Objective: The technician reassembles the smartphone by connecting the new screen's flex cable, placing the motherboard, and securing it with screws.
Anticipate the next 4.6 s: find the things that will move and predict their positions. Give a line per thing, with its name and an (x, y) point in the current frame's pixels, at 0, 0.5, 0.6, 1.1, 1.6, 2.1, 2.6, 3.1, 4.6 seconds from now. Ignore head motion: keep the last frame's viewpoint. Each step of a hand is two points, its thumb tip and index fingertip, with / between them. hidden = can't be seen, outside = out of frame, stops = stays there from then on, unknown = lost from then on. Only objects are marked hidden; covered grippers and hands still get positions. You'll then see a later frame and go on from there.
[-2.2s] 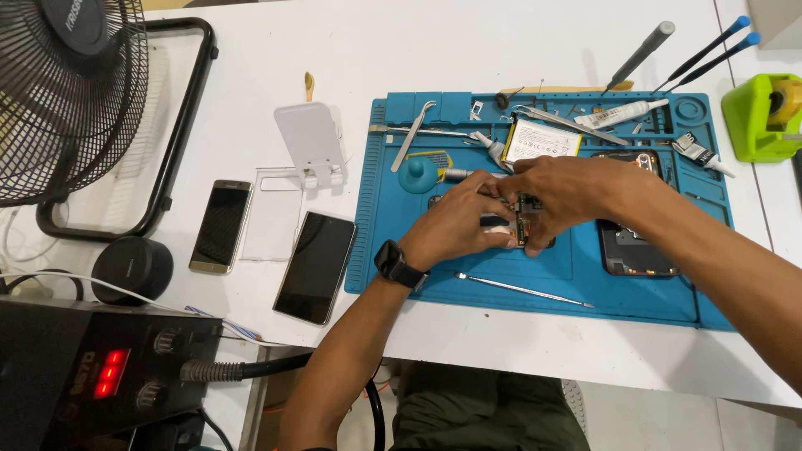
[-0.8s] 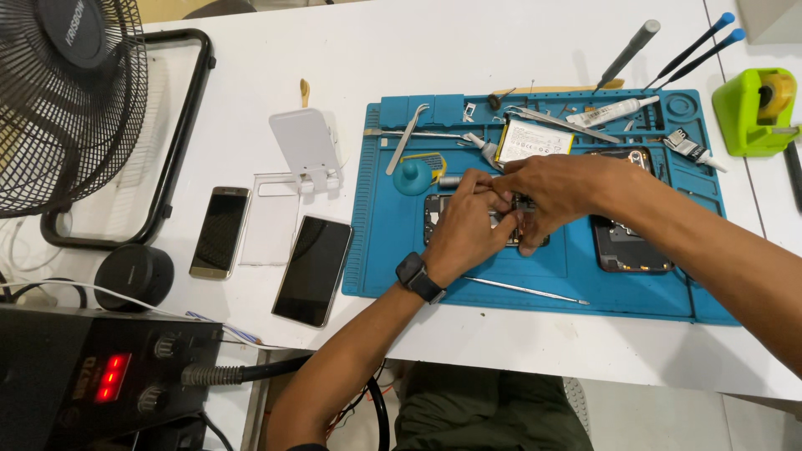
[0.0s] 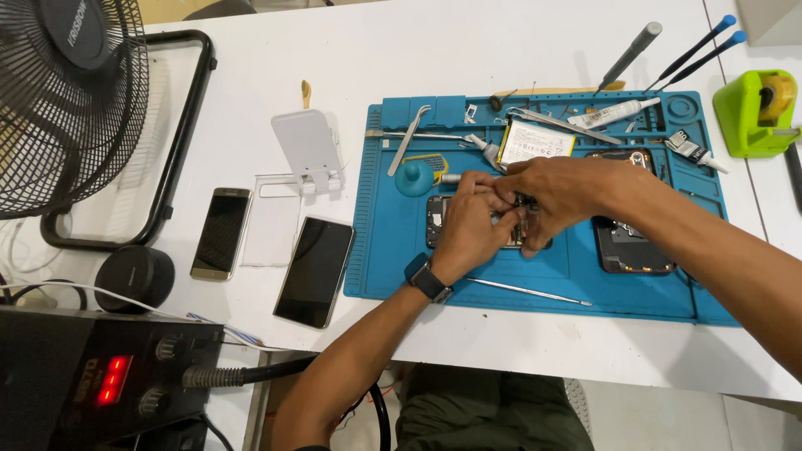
opened smartphone frame with screen: (489, 222) (490, 221) (489, 221) (504, 211) (524, 207) (504, 219) (508, 223) (517, 219) (489, 228)
phone motherboard with copper shield: (526, 222) (531, 220) (530, 220) (544, 211) (564, 204) (543, 183) (548, 187) (554, 199) (531, 225)
left hand: (518, 211)/(509, 213) (520, 211)/(512, 210) (522, 212)/(512, 211) (523, 205)/(510, 185) (542, 207)/(528, 196) (513, 183)/(519, 184) (517, 186)/(524, 186) (524, 193)/(519, 179) (506, 221)/(503, 194)
right hand: (527, 255)/(512, 206) (526, 256)/(508, 188) (528, 255)/(522, 178) (535, 239)/(551, 182) (552, 218)/(562, 203) (584, 215)/(562, 182) (574, 208)/(582, 191) (597, 186)/(558, 187) (536, 295)/(522, 289)

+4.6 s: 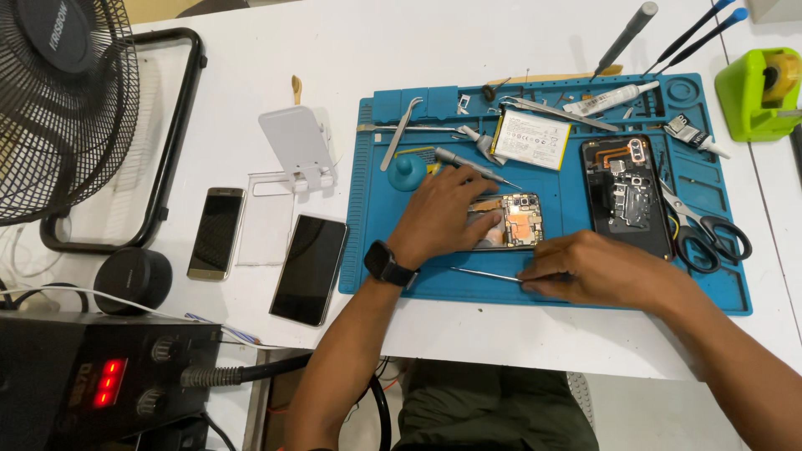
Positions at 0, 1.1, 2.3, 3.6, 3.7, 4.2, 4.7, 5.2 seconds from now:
opened smartphone frame with screen: (482, 223) (486, 242) (486, 242) (477, 249) stops
thin metal spudger: (516, 279) (612, 162) (574, 236) stops
gray precision screwdriver: (474, 167) (474, 167) (494, 160) (515, 178) (516, 179) (518, 179) (526, 182) (528, 186)
left hand: (499, 216)/(496, 189) (518, 192)/(522, 181) (475, 168)/(484, 141) (527, 186)/(532, 148) (525, 186)/(533, 148) (525, 187)/(534, 148) (531, 194)/(547, 148) (533, 185)/(551, 156)
right hand: (530, 291)/(516, 285) (609, 163)/(590, 159) (559, 229)/(552, 208) (520, 261)/(537, 226) stops

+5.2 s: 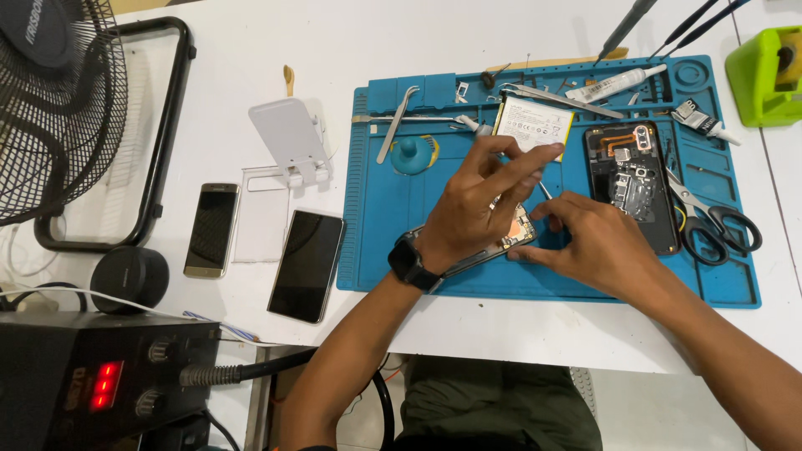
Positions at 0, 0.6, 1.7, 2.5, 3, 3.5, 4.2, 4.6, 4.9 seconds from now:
phone motherboard with copper shield: (516, 227) (516, 227) (516, 227) (516, 227) (516, 227) (516, 227) (501, 221) (502, 218) (508, 219)
gray precision screwdriver: (528, 179) (522, 174) (506, 161) (474, 179) (466, 177) (464, 177) (476, 172) stops
left hand: (533, 178)/(552, 147) (523, 169)/(542, 140) (516, 173)/(490, 116) (476, 184)/(478, 169) (473, 182)/(473, 163) (481, 180)/(483, 150) (486, 187)/(463, 232) stops
right hand: (519, 254)/(536, 219) (517, 252)/(535, 217) (563, 197)/(560, 197) (523, 214)/(523, 206) (524, 205)/(533, 209) (534, 200)/(536, 193) (534, 218)/(523, 196) (526, 223)/(522, 189) (526, 242)/(520, 185)

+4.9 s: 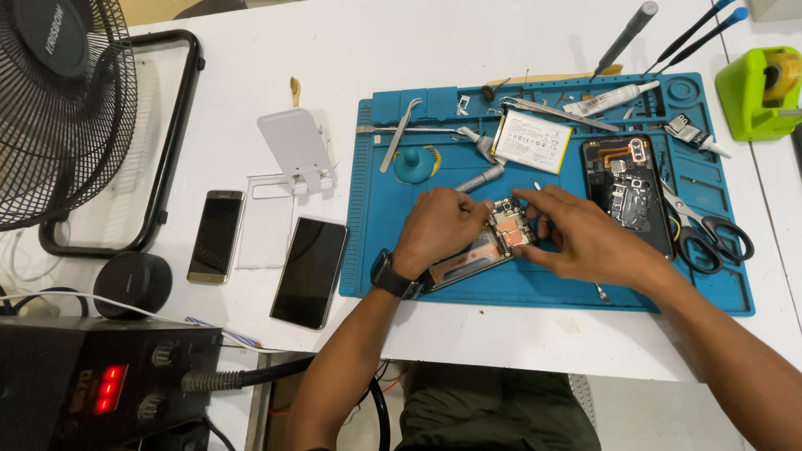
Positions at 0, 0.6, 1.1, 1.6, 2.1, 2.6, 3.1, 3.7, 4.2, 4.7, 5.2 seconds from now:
phone motherboard with copper shield: (510, 225) (510, 227) (511, 227) (512, 224) (512, 217) (501, 221) (503, 219) (517, 219) (521, 219) (531, 222) (531, 221)
left hand: (485, 197)/(462, 234) (497, 205)/(494, 200) (501, 205)/(501, 196) (501, 198)/(503, 201) (520, 226)/(520, 202) (502, 229)/(493, 212) (495, 223)/(503, 207) (506, 211)/(511, 202) (511, 213)/(524, 203) (509, 226)/(517, 203) (512, 241)/(519, 204)
right hand: (526, 250)/(519, 195) (522, 236)/(514, 194) (548, 200)/(539, 172) (553, 193)/(545, 174) (533, 232)/(519, 220) (517, 252)/(507, 218) (514, 253)/(507, 223) (535, 215)/(523, 212) (531, 235)/(521, 188) (545, 213)/(525, 181) (549, 224)/(525, 179)

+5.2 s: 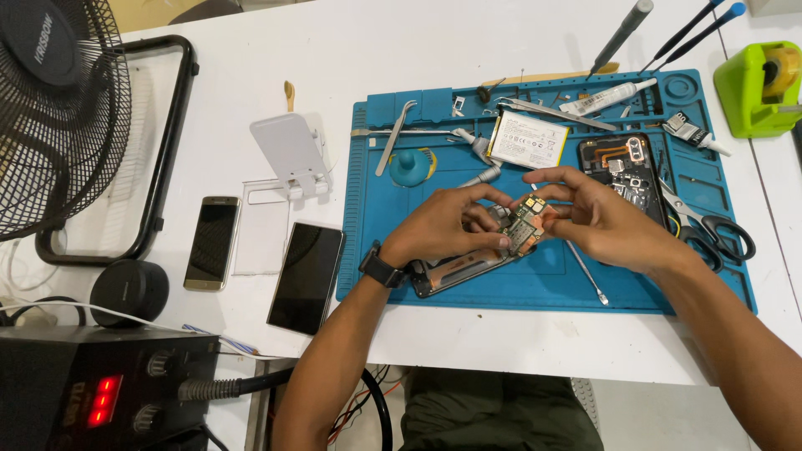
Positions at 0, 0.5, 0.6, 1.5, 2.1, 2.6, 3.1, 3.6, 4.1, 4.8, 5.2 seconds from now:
left hand: (507, 245)/(513, 208) (511, 227)/(511, 221) (514, 231)/(512, 223) (512, 228)/(514, 219) (509, 223)/(513, 222) (508, 221)/(512, 221) (512, 225)/(513, 227) (509, 228)/(517, 224) (509, 225)/(516, 221) (505, 231)/(512, 216) (499, 234)/(506, 215)
right hand: (544, 227)/(520, 182) (533, 222)/(518, 191) (533, 224)/(519, 191) (532, 225)/(519, 191) (531, 224)/(518, 191) (531, 224)/(519, 190) (528, 227)/(516, 193) (528, 225)/(518, 188) (528, 223)/(518, 188) (550, 217)/(522, 186) (557, 216)/(527, 185)

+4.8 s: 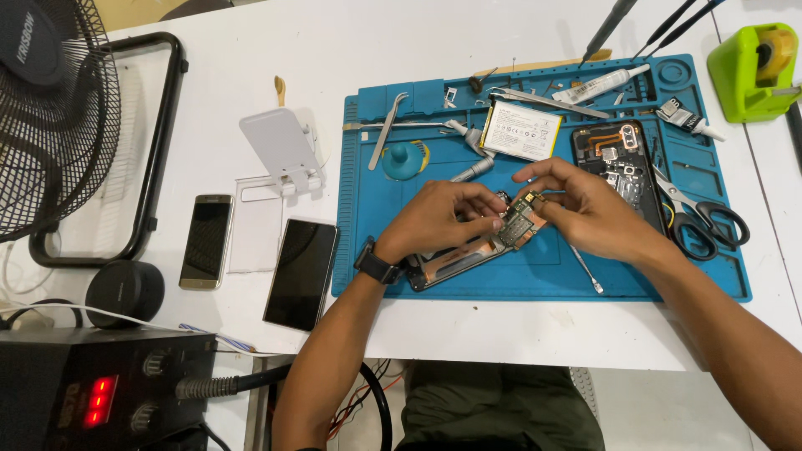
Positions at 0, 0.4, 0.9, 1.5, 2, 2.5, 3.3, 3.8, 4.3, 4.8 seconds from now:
phone motherboard with copper shield: (523, 219) (521, 218) (527, 221) (520, 217) (519, 218) (520, 219) (508, 215) (509, 213) (507, 216) (503, 217)
left hand: (498, 222)/(505, 207) (492, 225)/(499, 205) (507, 237)/(487, 226) (510, 235)/(505, 197) (512, 234)/(504, 192) (525, 245)/(521, 201) (495, 215)/(503, 174) (481, 218)/(481, 214) (495, 244)/(497, 233) (495, 242)/(486, 242)
right hand: (543, 207)/(514, 176) (550, 205)/(519, 175) (550, 198)/(522, 178) (530, 210)/(520, 185) (532, 203)/(519, 187) (524, 207)/(512, 197) (521, 223)/(512, 169) (523, 218)/(516, 177) (516, 218)/(509, 185) (517, 211)/(512, 174)

